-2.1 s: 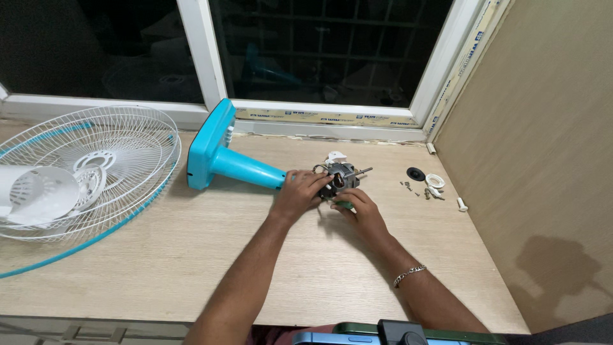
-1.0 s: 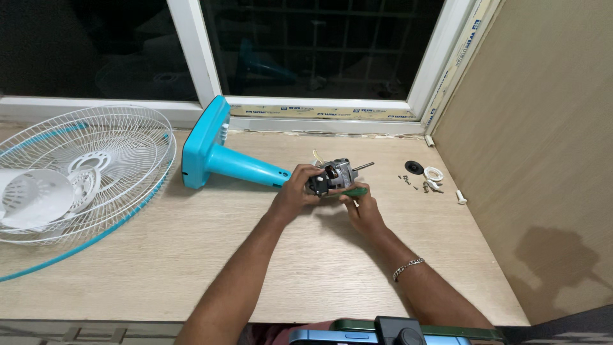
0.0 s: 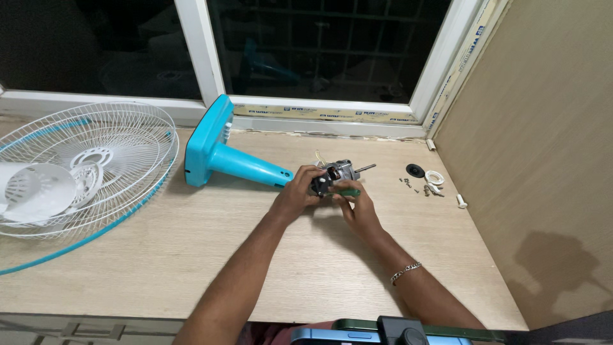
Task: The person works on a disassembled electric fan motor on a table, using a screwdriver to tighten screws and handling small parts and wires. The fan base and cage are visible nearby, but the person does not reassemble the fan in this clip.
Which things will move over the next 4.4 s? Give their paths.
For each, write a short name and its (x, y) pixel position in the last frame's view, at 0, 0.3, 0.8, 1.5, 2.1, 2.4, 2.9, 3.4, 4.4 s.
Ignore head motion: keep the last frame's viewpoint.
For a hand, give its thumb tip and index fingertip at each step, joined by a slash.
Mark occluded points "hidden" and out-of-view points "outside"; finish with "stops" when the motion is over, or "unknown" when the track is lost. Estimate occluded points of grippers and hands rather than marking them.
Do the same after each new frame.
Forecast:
green-handled screwdriver: (347, 193) (335, 199) (334, 193) (337, 194) (335, 204) (334, 208) (334, 203) (337, 210) (334, 202)
right hand: (336, 197)/(340, 185) (331, 202)/(329, 189) (336, 196)/(334, 191) (339, 205)/(339, 196) (337, 210)/(343, 206) (333, 209)/(337, 211) (333, 209)/(339, 208) (334, 202)/(333, 217) (334, 203)/(339, 211)

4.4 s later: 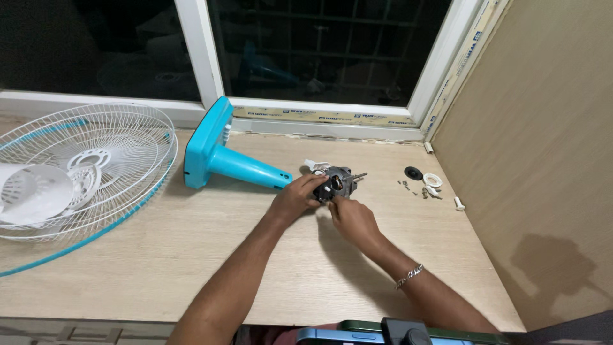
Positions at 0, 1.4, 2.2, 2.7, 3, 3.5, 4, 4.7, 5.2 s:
green-handled screwdriver: (332, 204) hidden (332, 209) (333, 209) (338, 215) (343, 197) (359, 190) (349, 196) (348, 197)
right hand: (332, 205)/(337, 213) (333, 207)/(333, 207) (330, 214)/(331, 215) (332, 211)/(333, 212) (333, 207)/(327, 216) (341, 196)/(338, 198) (352, 187)/(356, 193) (343, 196)/(344, 197) (341, 198)/(342, 200)

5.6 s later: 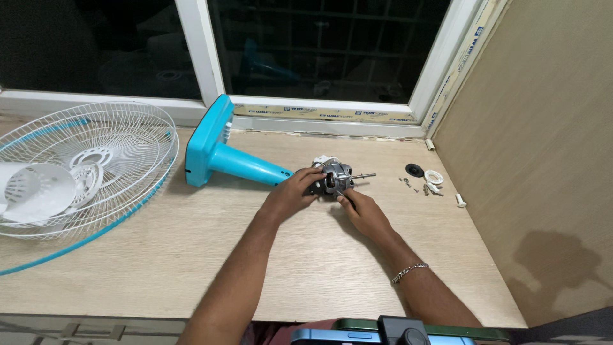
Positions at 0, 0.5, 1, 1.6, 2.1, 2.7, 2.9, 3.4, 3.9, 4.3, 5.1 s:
left hand: (318, 200)/(324, 175) (319, 203)/(323, 174) (319, 206)/(323, 174) (318, 192)/(326, 177) (321, 188)/(326, 171) (320, 186)/(324, 169) (320, 186)/(325, 169) (320, 186)/(325, 169) (321, 187)/(325, 171) (322, 188)/(325, 172) (316, 185)/(320, 170)
right hand: (339, 198)/(344, 202) (339, 197)/(339, 198) (343, 197)/(334, 191) (336, 208)/(331, 205) (332, 207)/(332, 198) (337, 206)/(336, 196) (338, 207)/(337, 197) (338, 208)/(336, 198) (338, 206)/(342, 196) (338, 205)/(344, 203) (334, 205)/(334, 196)

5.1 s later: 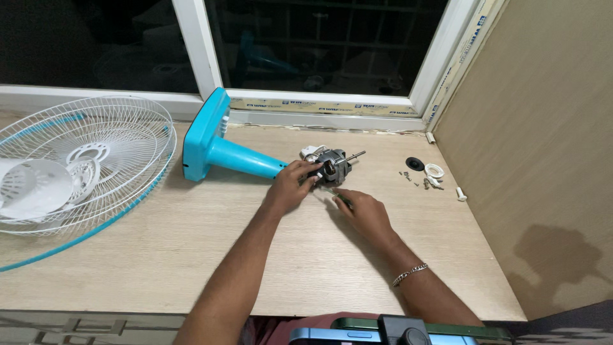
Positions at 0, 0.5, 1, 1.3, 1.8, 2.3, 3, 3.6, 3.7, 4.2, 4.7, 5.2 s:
green-handled screwdriver: (340, 196) (338, 197) (335, 195) (333, 195) (334, 192) (333, 194) (333, 197) (330, 189) (330, 190) (338, 199) (351, 191) (394, 205)
right hand: (334, 200)/(334, 190) (334, 203)/(333, 194) (335, 202)/(335, 195) (330, 205)/(335, 197) (335, 206)/(341, 209) (332, 192)/(333, 197) (332, 191)/(328, 203) (331, 197)/(336, 192) (330, 199)/(337, 197) (334, 189)/(328, 198) (344, 193)/(342, 196) (383, 192)/(392, 187)

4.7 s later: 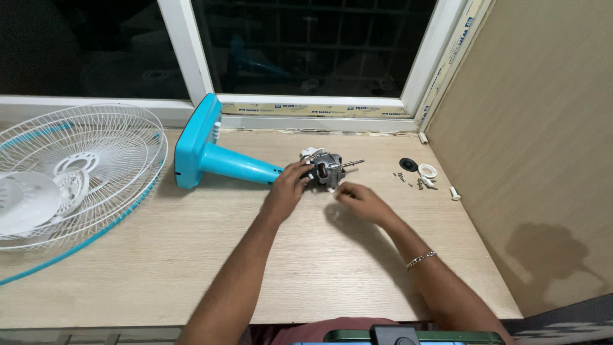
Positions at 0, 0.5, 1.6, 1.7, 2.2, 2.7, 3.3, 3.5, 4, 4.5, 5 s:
green-handled screwdriver: (345, 194) (388, 205) (386, 206) (386, 206) (386, 206) hidden hidden hidden hidden hidden hidden
small metal bolt: (420, 183) (420, 183) (422, 184) (424, 183) (371, 183) (350, 190) stops
left hand: (308, 179)/(312, 164) (314, 188)/(311, 159) (314, 185)/(315, 162) (314, 188)/(316, 162) (352, 197)/(348, 173) (347, 197)/(348, 185) (344, 199)/(342, 183) (344, 198)/(341, 182) stops
right hand: (339, 196)/(337, 199) (377, 194)/(386, 188) (419, 186)/(426, 188) (421, 186)/(427, 188) (370, 183)/(370, 181) (357, 194)/(351, 190) (352, 190)/(347, 193) (351, 195)/(348, 194) stops

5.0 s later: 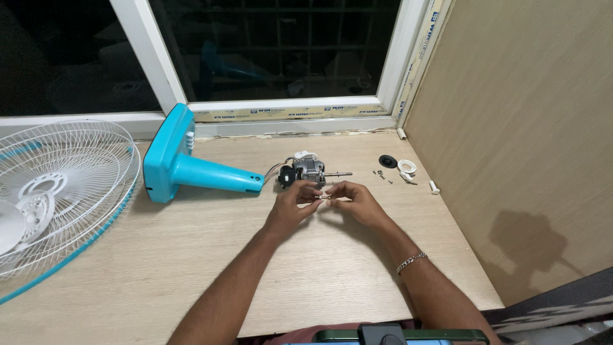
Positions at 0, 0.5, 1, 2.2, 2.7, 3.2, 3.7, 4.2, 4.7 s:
left hand: (320, 203)/(315, 185) (319, 203)/(314, 185) (318, 202)/(314, 183) (319, 202)/(315, 184) (318, 201)/(313, 183) (318, 202)/(314, 184) (317, 196)/(318, 187) (316, 198)/(317, 197) (319, 197)/(315, 208)

